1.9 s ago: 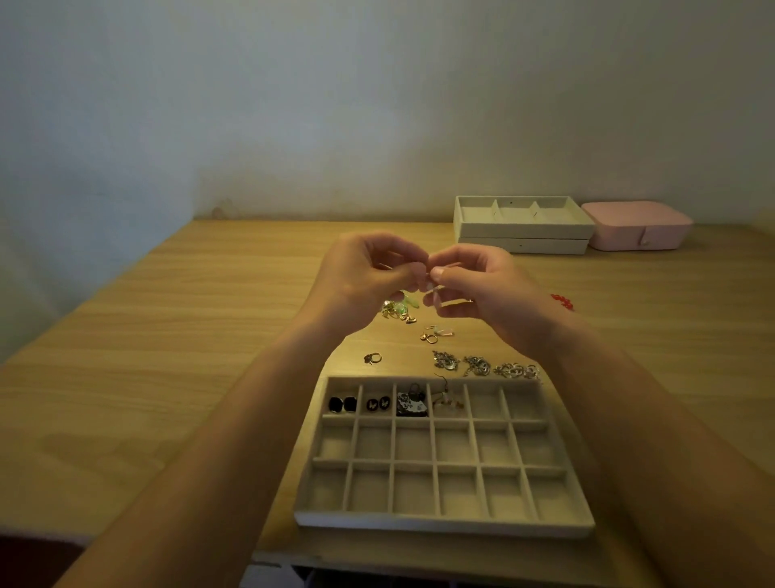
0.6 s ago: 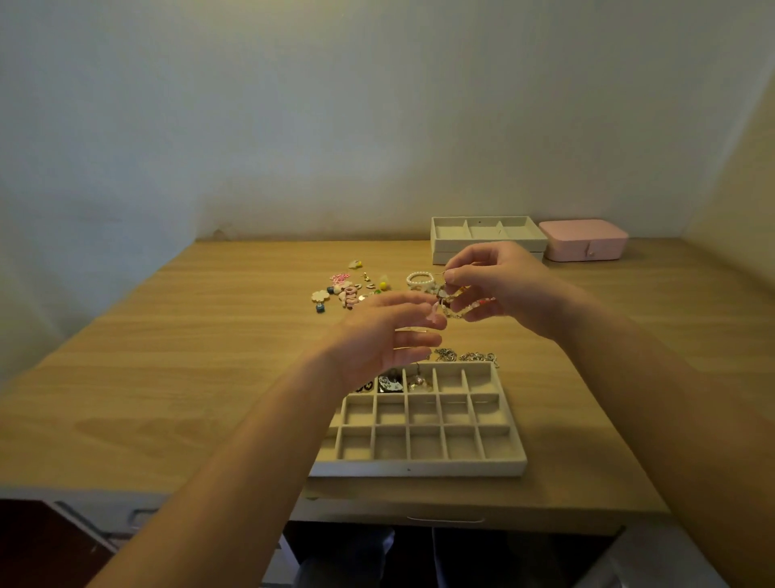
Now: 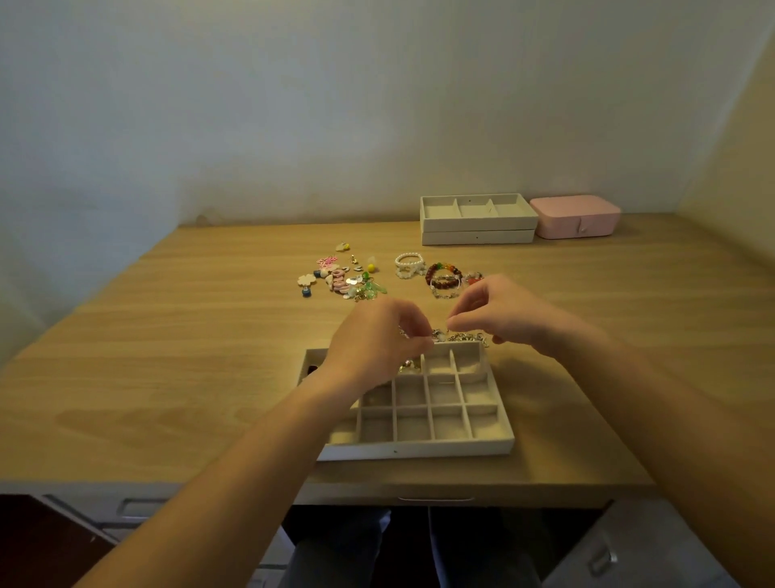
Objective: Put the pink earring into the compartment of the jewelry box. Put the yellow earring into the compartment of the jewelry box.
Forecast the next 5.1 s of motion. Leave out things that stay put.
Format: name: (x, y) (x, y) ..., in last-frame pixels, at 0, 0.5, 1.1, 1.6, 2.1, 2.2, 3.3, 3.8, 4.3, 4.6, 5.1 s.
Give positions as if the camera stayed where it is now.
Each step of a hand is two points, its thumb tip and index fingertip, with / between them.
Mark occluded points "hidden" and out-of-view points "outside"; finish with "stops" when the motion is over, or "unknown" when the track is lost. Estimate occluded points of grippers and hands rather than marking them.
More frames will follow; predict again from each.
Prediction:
pale pink dangling earring: (441, 332) (441, 356) (442, 362) (442, 365) (449, 364) stops
pale pink dangling earring: (406, 311) (406, 311) (406, 311) (406, 311) (406, 311) (406, 311) (407, 269) (412, 263) (423, 266) (434, 282) (435, 305)
left hand: (435, 339)/(432, 333) (437, 360)/(436, 354) (430, 355)/(443, 360) (420, 349)/(438, 359) (402, 338)/(418, 340) (392, 327)/(404, 325) (390, 279)/(404, 264) (406, 263)/(400, 253) (430, 247)/(420, 226) (440, 259)/(431, 237) (430, 293)/(432, 284)
right hand: (446, 325)/(448, 328) (437, 343)/(439, 346) (436, 346)/(440, 350) (442, 333)/(435, 347) (453, 323)/(432, 344) (451, 301)/(428, 317) (413, 268)/(409, 267) (426, 257)/(419, 258) (433, 268)/(431, 259) (433, 282)/(431, 264) (433, 316)/(431, 312)

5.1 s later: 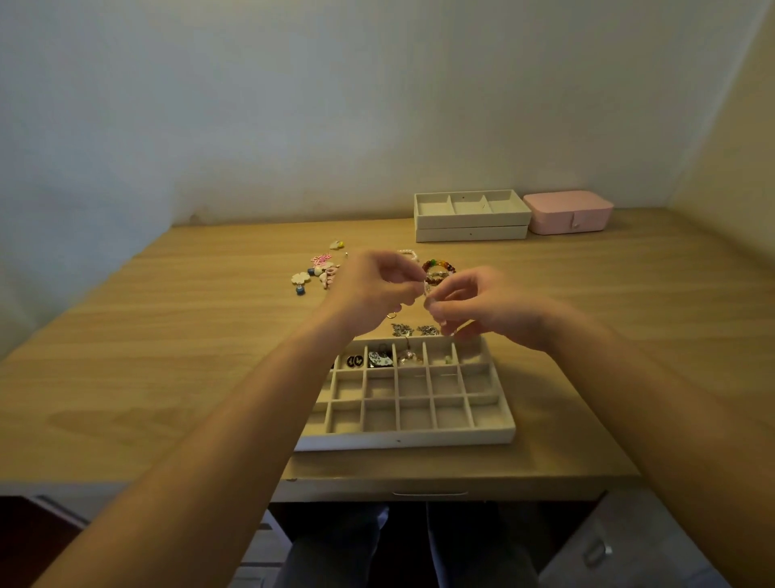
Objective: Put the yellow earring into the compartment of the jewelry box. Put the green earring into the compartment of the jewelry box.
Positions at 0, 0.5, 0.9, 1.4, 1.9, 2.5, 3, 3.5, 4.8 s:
pale pink dangling earring: (427, 301) (437, 332) (438, 343) (439, 349) (441, 354) (439, 355) (442, 359) (422, 363) (422, 363)
left hand: (422, 289)/(424, 279) (426, 327)/(431, 321) (431, 327)/(436, 324) (431, 338)/(443, 336) (404, 321)/(439, 337) (418, 336)/(445, 340) (418, 343)/(447, 353) (381, 330)/(386, 323) (344, 271)/(351, 270)
right hand: (426, 312)/(424, 308) (446, 341)/(440, 338) (445, 348)/(434, 346) (454, 352)/(432, 360) (460, 339)/(434, 351) (460, 342)/(436, 350) (458, 342)/(437, 351) (468, 322)/(458, 322) (370, 286)/(372, 287)

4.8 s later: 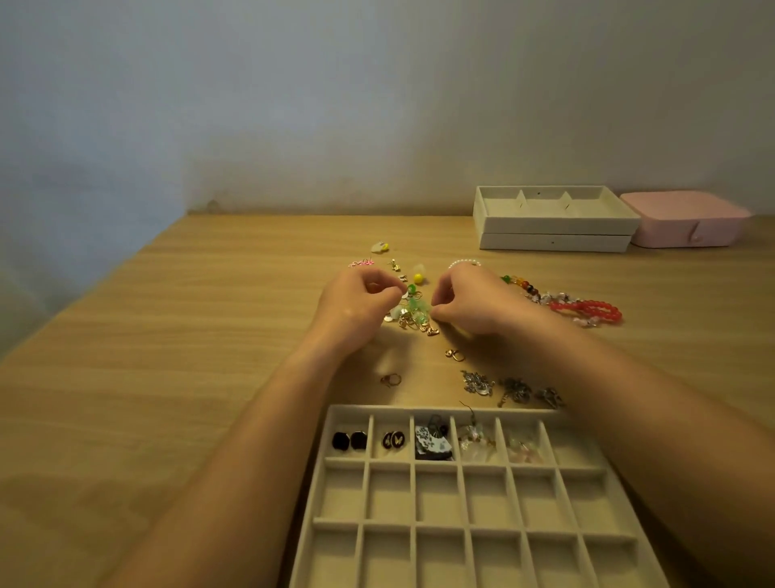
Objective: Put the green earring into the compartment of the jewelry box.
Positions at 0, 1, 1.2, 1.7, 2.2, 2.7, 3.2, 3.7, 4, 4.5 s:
translucent green dangling earring: (419, 304) (429, 283) (429, 286) (431, 292) (435, 295) (497, 326) (618, 368) (618, 344) (599, 340) (588, 356)
left hand: (398, 292)/(407, 291) (410, 295)/(414, 275) (408, 298)/(410, 275) (403, 305)/(413, 284) (429, 290)/(425, 271) (465, 283)/(460, 249) (587, 306)/(559, 243) (618, 327)/(624, 348) (609, 393)/(579, 360) (565, 390)/(569, 373)
right hand: (428, 310)/(430, 311) (452, 288)/(452, 281) (448, 297)/(448, 286) (448, 302)/(451, 289) (441, 313)/(434, 291) (474, 302)/(466, 288) (584, 310)/(566, 304) (609, 282)/(591, 283) (615, 288)/(605, 291) (607, 318)/(594, 320)

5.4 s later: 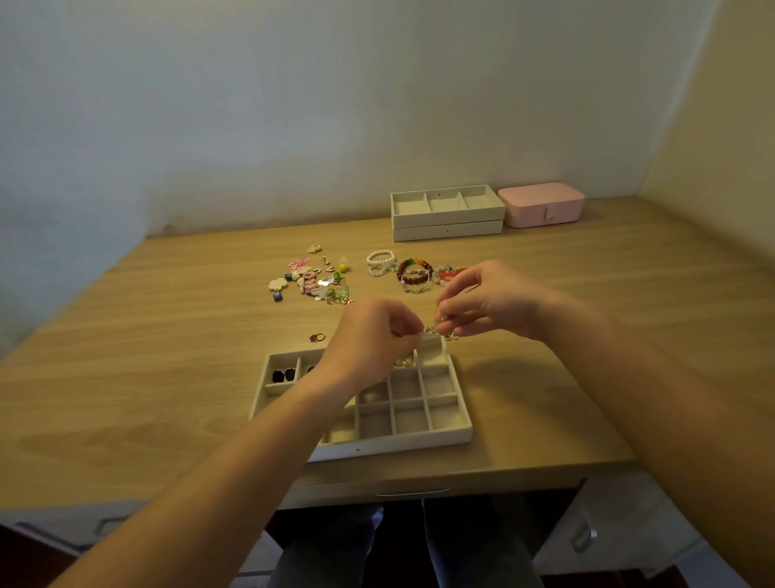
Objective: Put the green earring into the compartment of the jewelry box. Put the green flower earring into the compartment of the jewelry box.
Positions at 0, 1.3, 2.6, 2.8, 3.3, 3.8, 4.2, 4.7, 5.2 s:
translucent green dangling earring: (431, 331) (435, 349) (438, 355) stops
left hand: (417, 339)/(423, 330) (425, 349)/(440, 350) (417, 355)/(436, 356) (417, 355)/(436, 356) (416, 355)/(435, 360) (420, 349)/(434, 352) (419, 344)/(437, 344) (411, 345)/(430, 349) (317, 297)/(322, 294)
right hand: (442, 314)/(439, 309) (427, 330)/(424, 330) (444, 338)/(427, 349) (441, 333)/(422, 341) (445, 338)/(429, 348) (442, 334)/(423, 347) (444, 332)/(425, 344) (429, 329)/(419, 342) (366, 281)/(350, 281)

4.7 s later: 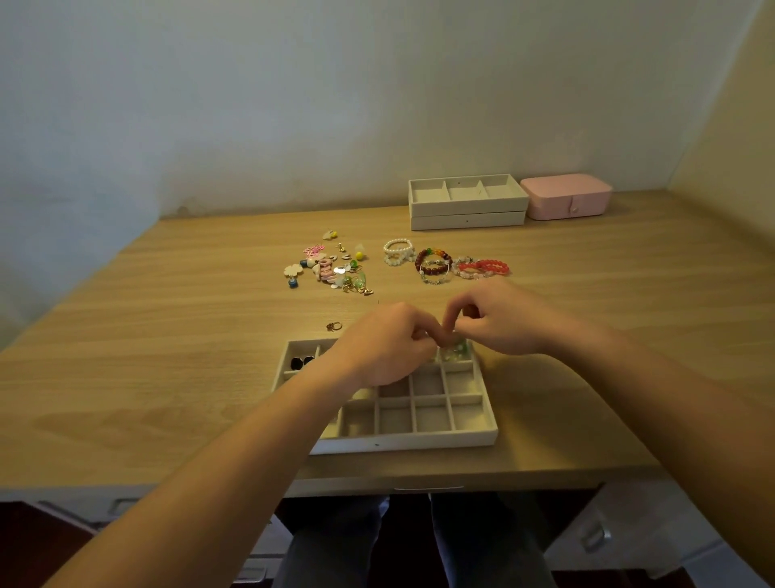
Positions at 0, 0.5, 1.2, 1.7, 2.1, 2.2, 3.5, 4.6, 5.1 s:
translucent green dangling earring: (357, 281) (357, 281) (364, 283) (381, 265) (366, 251) (366, 252) (400, 278) (433, 299) (450, 311)
left hand: (433, 338)/(453, 343) (334, 285)/(340, 282) (338, 272)/(342, 265) (350, 265)/(355, 260) (373, 262)/(370, 250) (376, 263)/(370, 256) (395, 302)/(397, 285) (437, 283)/(429, 277) (449, 289)/(449, 283)
right hand: (452, 322)/(440, 335) (386, 270)/(369, 269) (364, 277)/(362, 279) (384, 259)/(375, 259) (370, 253)/(364, 248) (373, 258)/(366, 250) (423, 258)/(408, 258) (429, 267)/(421, 257) (458, 265)/(447, 263)

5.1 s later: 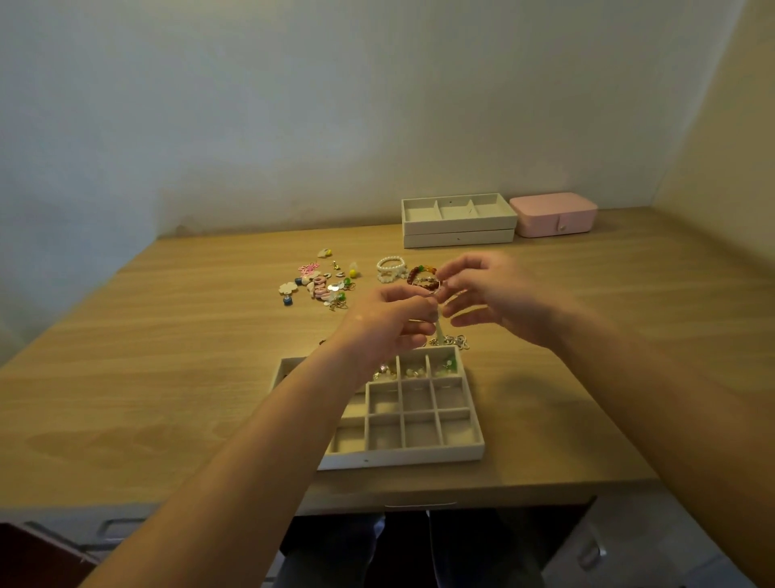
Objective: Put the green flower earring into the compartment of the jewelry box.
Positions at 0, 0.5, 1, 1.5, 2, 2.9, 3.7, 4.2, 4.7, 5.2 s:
translucent green dangling earring: (437, 327) (435, 311) (432, 318) (437, 347) (439, 362) (438, 363) (439, 362) (438, 364) (443, 369) (422, 370)
left hand: (436, 306)/(436, 301) (435, 310)/(435, 300) (421, 306)/(419, 310) (429, 329)/(424, 325) (441, 347)/(438, 337) (435, 341)/(439, 335) (439, 347)/(438, 337) (421, 338)/(430, 340) (421, 354)/(445, 360) (389, 334)/(403, 337)
right hand: (445, 283)/(435, 280) (436, 328)/(438, 315) (437, 321)/(442, 321) (453, 342)/(444, 350) (444, 362)/(444, 360) (438, 360)/(443, 363) (449, 338)/(432, 345) (451, 344)/(436, 353) (454, 353)/(433, 358) (461, 336)/(448, 340)

